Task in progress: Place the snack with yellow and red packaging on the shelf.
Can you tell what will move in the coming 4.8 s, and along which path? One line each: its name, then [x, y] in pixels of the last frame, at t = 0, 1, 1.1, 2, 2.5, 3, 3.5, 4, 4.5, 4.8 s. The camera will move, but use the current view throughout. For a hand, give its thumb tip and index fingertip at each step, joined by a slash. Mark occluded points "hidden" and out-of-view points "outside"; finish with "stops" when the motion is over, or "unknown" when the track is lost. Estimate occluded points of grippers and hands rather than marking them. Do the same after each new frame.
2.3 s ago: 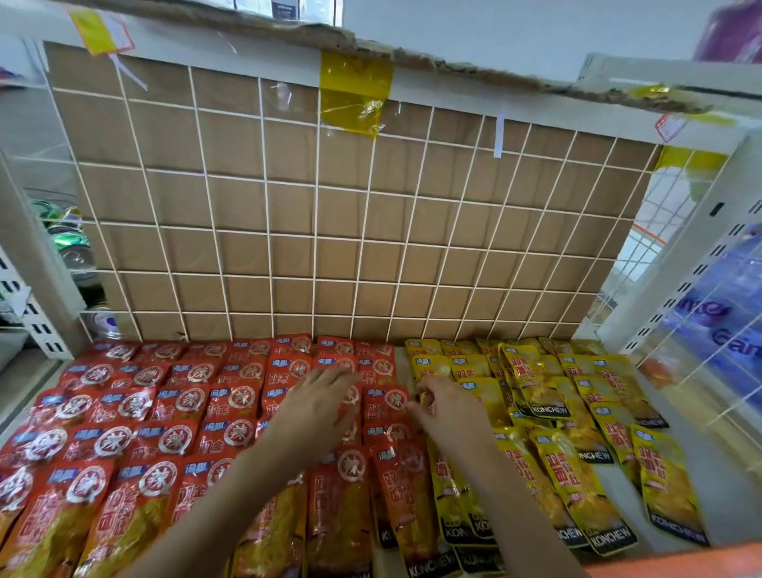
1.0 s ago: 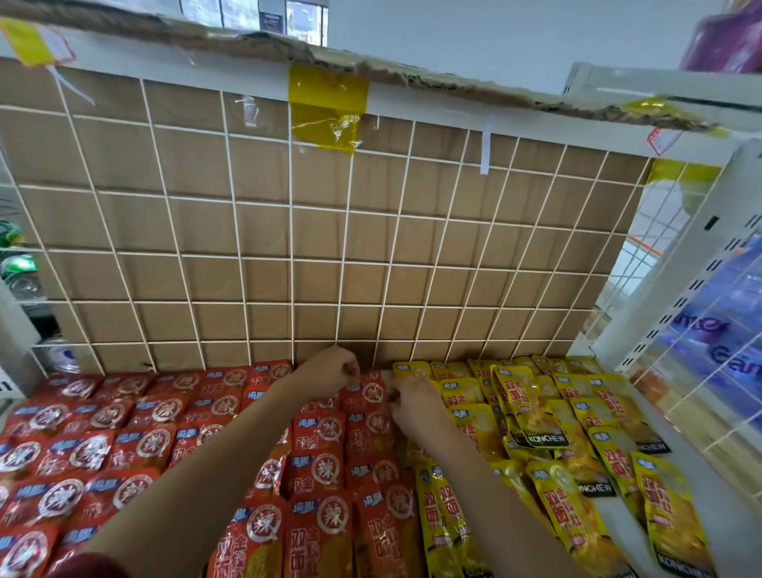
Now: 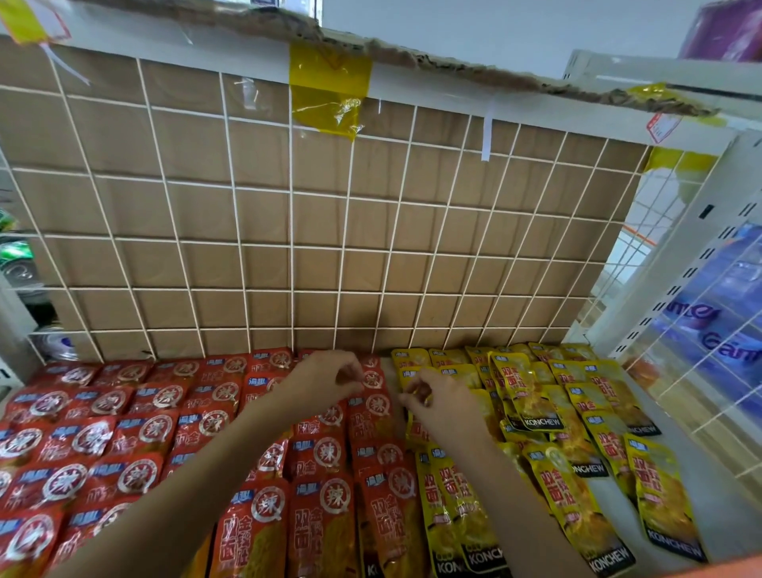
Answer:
red Konchew snack packet: [391, 510] [387, 506] [388, 505] [393, 524] [392, 525] [391, 529] [387, 540] [390, 551] stops
left hand: [365, 381]/[366, 375] [372, 427]/[362, 420] [372, 425]/[362, 418] [396, 439]/[395, 391] [399, 434]/[400, 393] [367, 410]/[375, 373] [358, 502]/[369, 416] [351, 498]/[326, 477] [354, 484]/[334, 467] [358, 478]/[367, 405]
right hand: [398, 387]/[403, 386] [376, 490]/[395, 448] [380, 482]/[398, 454] [389, 459]/[406, 459] [391, 459]/[407, 459] [385, 455]/[400, 455] [382, 458]/[395, 454] [344, 505]/[363, 409] [348, 496]/[370, 411] [365, 536]/[382, 438]

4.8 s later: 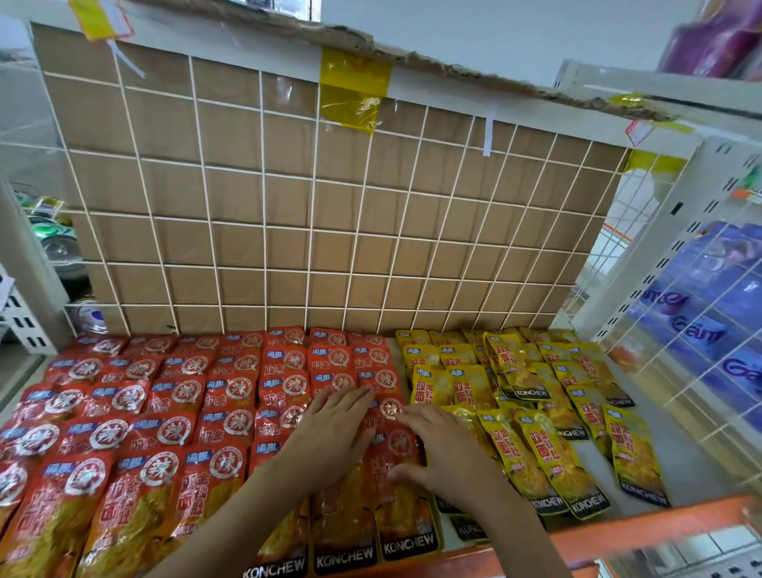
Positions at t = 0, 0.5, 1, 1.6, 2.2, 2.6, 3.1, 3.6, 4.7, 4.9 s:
yellow Konchew snack packet: hidden hidden hidden [475, 451] [478, 454] [480, 450] [482, 432] [540, 439] [605, 445] [604, 444]
yellow Konchew snack packet: hidden hidden hidden hidden [513, 466] [516, 460] [520, 463] [561, 470] [543, 446] [543, 446]
yellow Konchew snack packet: [561, 462] [561, 462] [561, 462] [581, 467] [570, 449] [547, 444] hidden hidden hidden hidden
yellow Konchew snack packet: [635, 455] [635, 455] [635, 455] [635, 455] [635, 455] [635, 455] [635, 455] [635, 455] [659, 435] [662, 438]
left hand: [374, 428]/[377, 374] [378, 431]/[379, 375] [381, 440]/[380, 378] [423, 456]/[389, 434] [449, 455]/[433, 426] [490, 502]/[492, 421] [470, 467]/[500, 408] [523, 474]/[557, 440] [527, 449]/[486, 381] [521, 441]/[475, 377]
right hand: [383, 473]/[391, 402] [386, 415]/[392, 414] [389, 409]/[394, 408] [484, 412]/[481, 405] [498, 433]/[483, 418] [528, 433]/[521, 414] [516, 424]/[511, 420] [532, 409]/[510, 408] [593, 433]/[608, 398] [592, 432]/[603, 403]

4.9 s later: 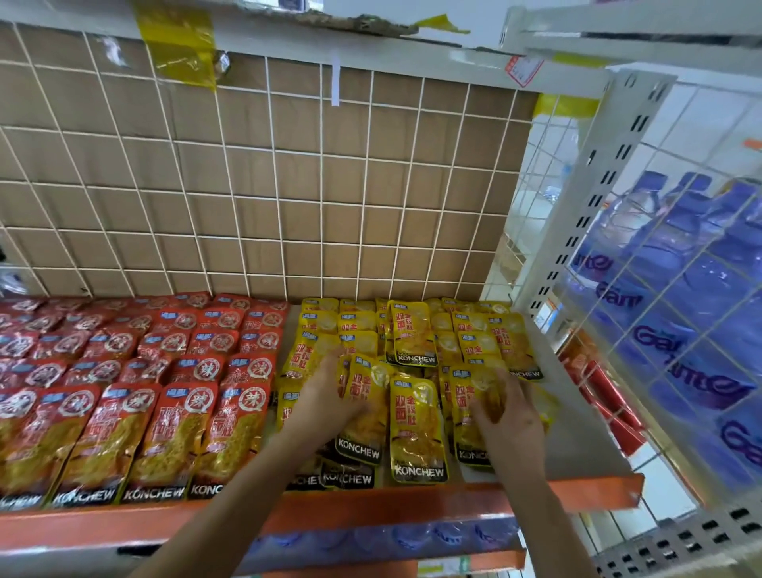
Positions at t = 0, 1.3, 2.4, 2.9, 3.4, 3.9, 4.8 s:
yellow Konchew snack packet: [292, 417] [292, 417] [275, 408] [271, 396] [284, 375] stops
yellow Konchew snack packet: [363, 409] [342, 436] stops
yellow Konchew snack packet: [542, 408] [536, 414] [529, 420] stops
left hand: [376, 402]/[345, 339] [312, 346]/[311, 314] [312, 360]/[311, 311] [305, 366]/[314, 319] [295, 368]/[308, 317] [301, 367]/[313, 321] [282, 367]/[286, 381]
right hand: [472, 400]/[491, 371] [452, 407]/[483, 374] [298, 414]/[317, 367] [307, 377]/[309, 370] [317, 348]/[323, 342] [318, 346]/[322, 341] [308, 356]/[317, 335]

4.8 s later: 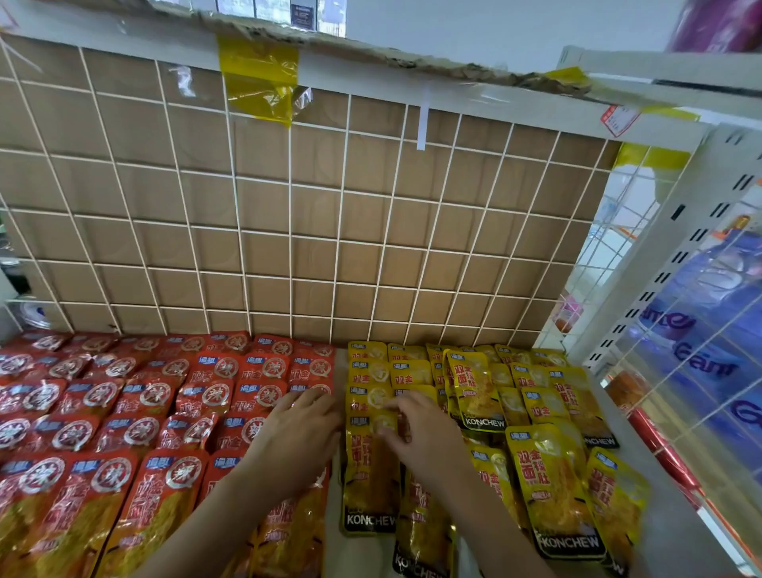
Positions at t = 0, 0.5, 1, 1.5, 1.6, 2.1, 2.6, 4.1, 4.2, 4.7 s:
yellow Konchew snack packet: [371, 471] [370, 474] [369, 474] [367, 472] [368, 472] [370, 474] [373, 472] [370, 471] [370, 472] [373, 431]
left hand: [343, 433]/[342, 445] [346, 468]/[340, 479] [345, 471]/[337, 485] [345, 484]/[344, 492] [346, 478]/[348, 482] [366, 451]/[384, 423] [379, 448]/[384, 408] [351, 372]/[345, 380] [351, 372]/[346, 379] [376, 395]/[377, 372]
right hand: [370, 420]/[377, 392] [362, 459]/[377, 390] [364, 479]/[376, 398] [364, 478]/[376, 400] [362, 480]/[376, 400] [355, 492]/[373, 404] [356, 493]/[374, 404] [363, 502]/[374, 407] [363, 503]/[374, 407] [515, 432]/[541, 403]

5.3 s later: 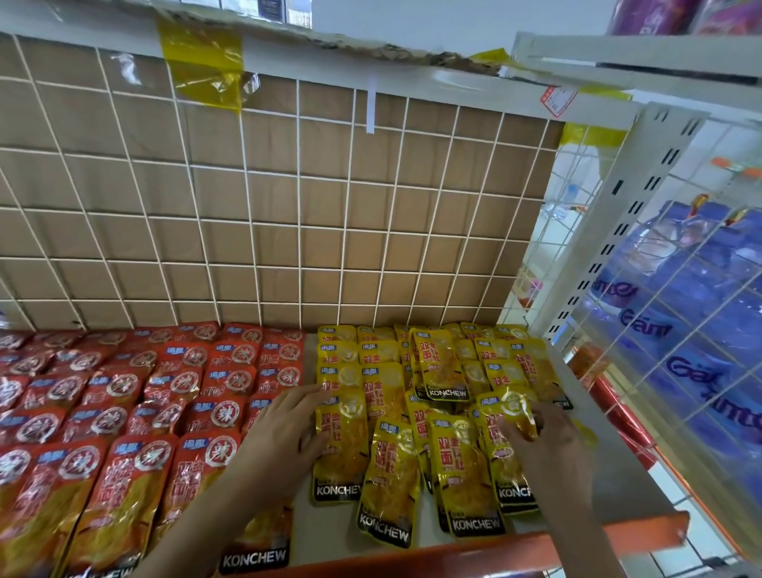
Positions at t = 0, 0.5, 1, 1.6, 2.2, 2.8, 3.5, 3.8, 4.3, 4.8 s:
yellow Konchew snack packet: [391, 479] [391, 479] [391, 479] [391, 479] [391, 479] [391, 479] [391, 479] [391, 479] [391, 479] [402, 452]
yellow Konchew snack packet: [508, 447] [396, 431] [326, 486] [334, 489] [341, 492] [342, 494] [343, 491] [341, 490] [342, 479] [342, 479]
left hand: [332, 423]/[335, 378] [357, 417]/[356, 370] [318, 461]/[315, 412] [343, 455]/[325, 395] [355, 502]/[350, 445] [361, 505]/[356, 448] [346, 489]/[344, 403] [352, 472]/[341, 430] [385, 404]/[372, 361] [378, 392]/[380, 353]
right hand: [500, 422]/[528, 411] [404, 396]/[410, 392] [349, 459]/[358, 402] [363, 460]/[363, 405] [363, 461]/[363, 406] [348, 419]/[349, 372] [339, 424]/[340, 373] [342, 424]/[338, 375] [412, 384]/[408, 363] [385, 430]/[390, 403]

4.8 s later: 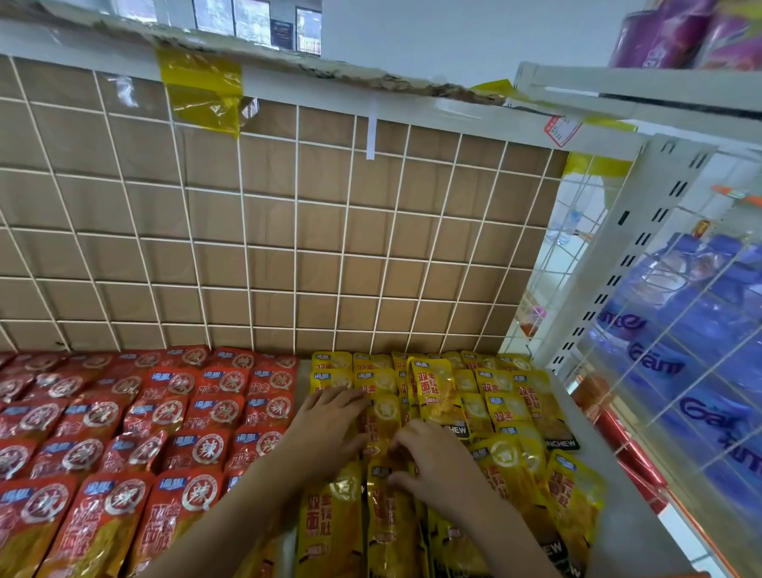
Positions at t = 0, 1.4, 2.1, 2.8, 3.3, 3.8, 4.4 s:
yellow Konchew snack packet: [392, 522] [391, 484] [388, 473] [390, 475] [391, 478] stops
left hand: [372, 427]/[376, 384] [354, 406]/[357, 374] [381, 461]/[377, 399] [382, 470]/[381, 403] [384, 468]/[378, 400] [375, 449]/[350, 417] [365, 466]/[341, 444]
right hand: [379, 469]/[385, 439] [374, 409]/[369, 405] [381, 397]/[393, 389] [383, 390]/[384, 388] [380, 386]/[386, 384] [384, 417]/[391, 416] [378, 417]/[385, 417]

